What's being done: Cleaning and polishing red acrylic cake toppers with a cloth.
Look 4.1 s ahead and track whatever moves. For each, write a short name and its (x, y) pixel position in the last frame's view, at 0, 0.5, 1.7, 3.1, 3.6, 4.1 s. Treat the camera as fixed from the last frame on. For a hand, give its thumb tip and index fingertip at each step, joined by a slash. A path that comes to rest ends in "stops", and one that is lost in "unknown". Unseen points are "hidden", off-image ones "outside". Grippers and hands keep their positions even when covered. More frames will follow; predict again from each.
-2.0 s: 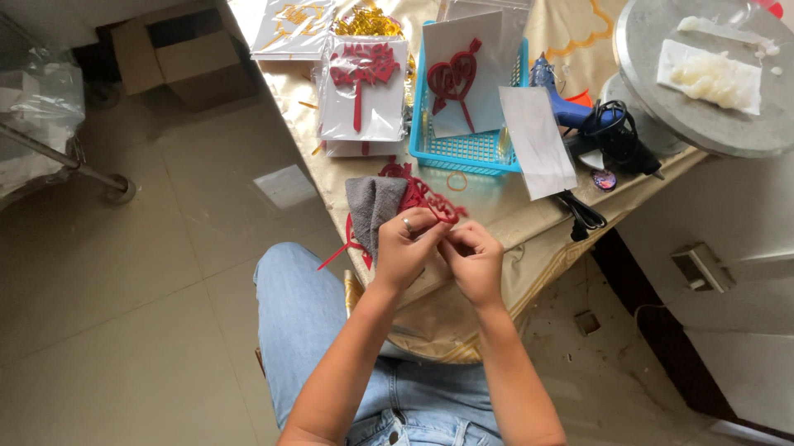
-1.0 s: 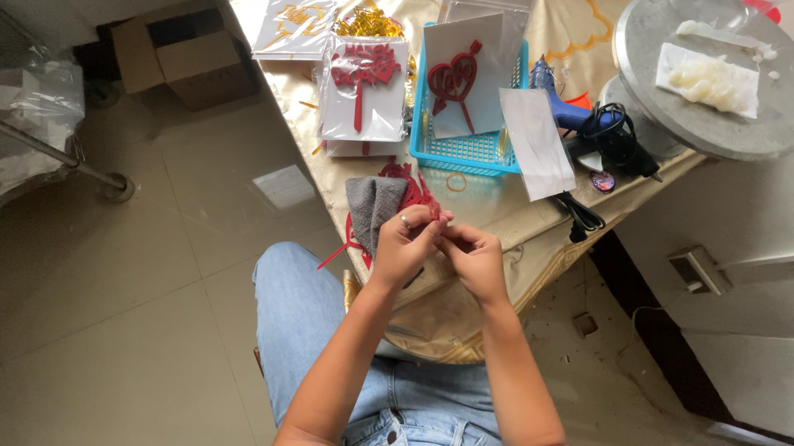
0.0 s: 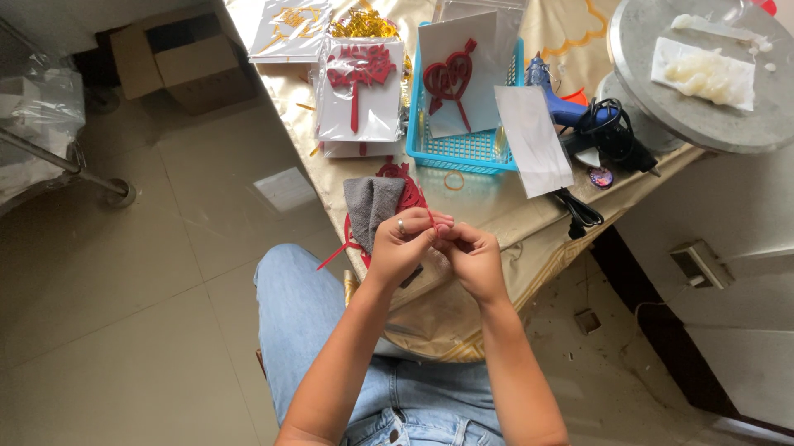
gray cloth: (371, 206) (371, 206) (371, 206) (463, 233) (441, 218) (401, 225)
red heart-and-arrow cake topper: (432, 218) (431, 213) (467, 220) hidden (480, 224) (480, 224)
red heart-shaped cake topper: (351, 244) (351, 244) hidden (376, 230) (421, 253) hidden
left hand: (439, 229)/(445, 226) (437, 234)/(447, 229) (385, 207)/(384, 181) (348, 250)/(337, 232) (417, 285)/(418, 248) (382, 244)/(374, 194)
right hand: (438, 240)/(436, 231) (438, 240)/(437, 232) (487, 253)/(502, 238) (487, 234)/(481, 212) (457, 256)/(452, 223) (404, 301)/(385, 247)

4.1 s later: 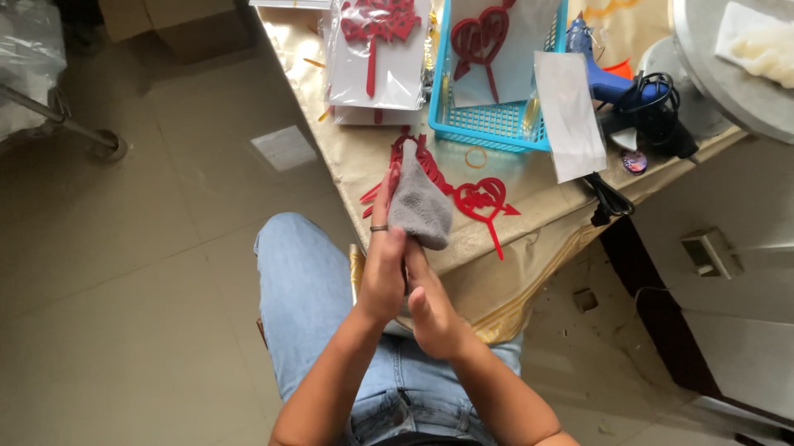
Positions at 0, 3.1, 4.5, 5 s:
gray cloth: (419, 207) (401, 92) (367, 149) (380, 143)
red heart-shaped cake topper: hidden (390, 163) (338, 146) (358, 138)
left hand: (400, 229)/(391, 171) (388, 182)/(381, 153) (322, 160)/(327, 132) (344, 152)/(350, 130)
right hand: (422, 293)/(398, 230) outside (386, 363)/(365, 359) unknown

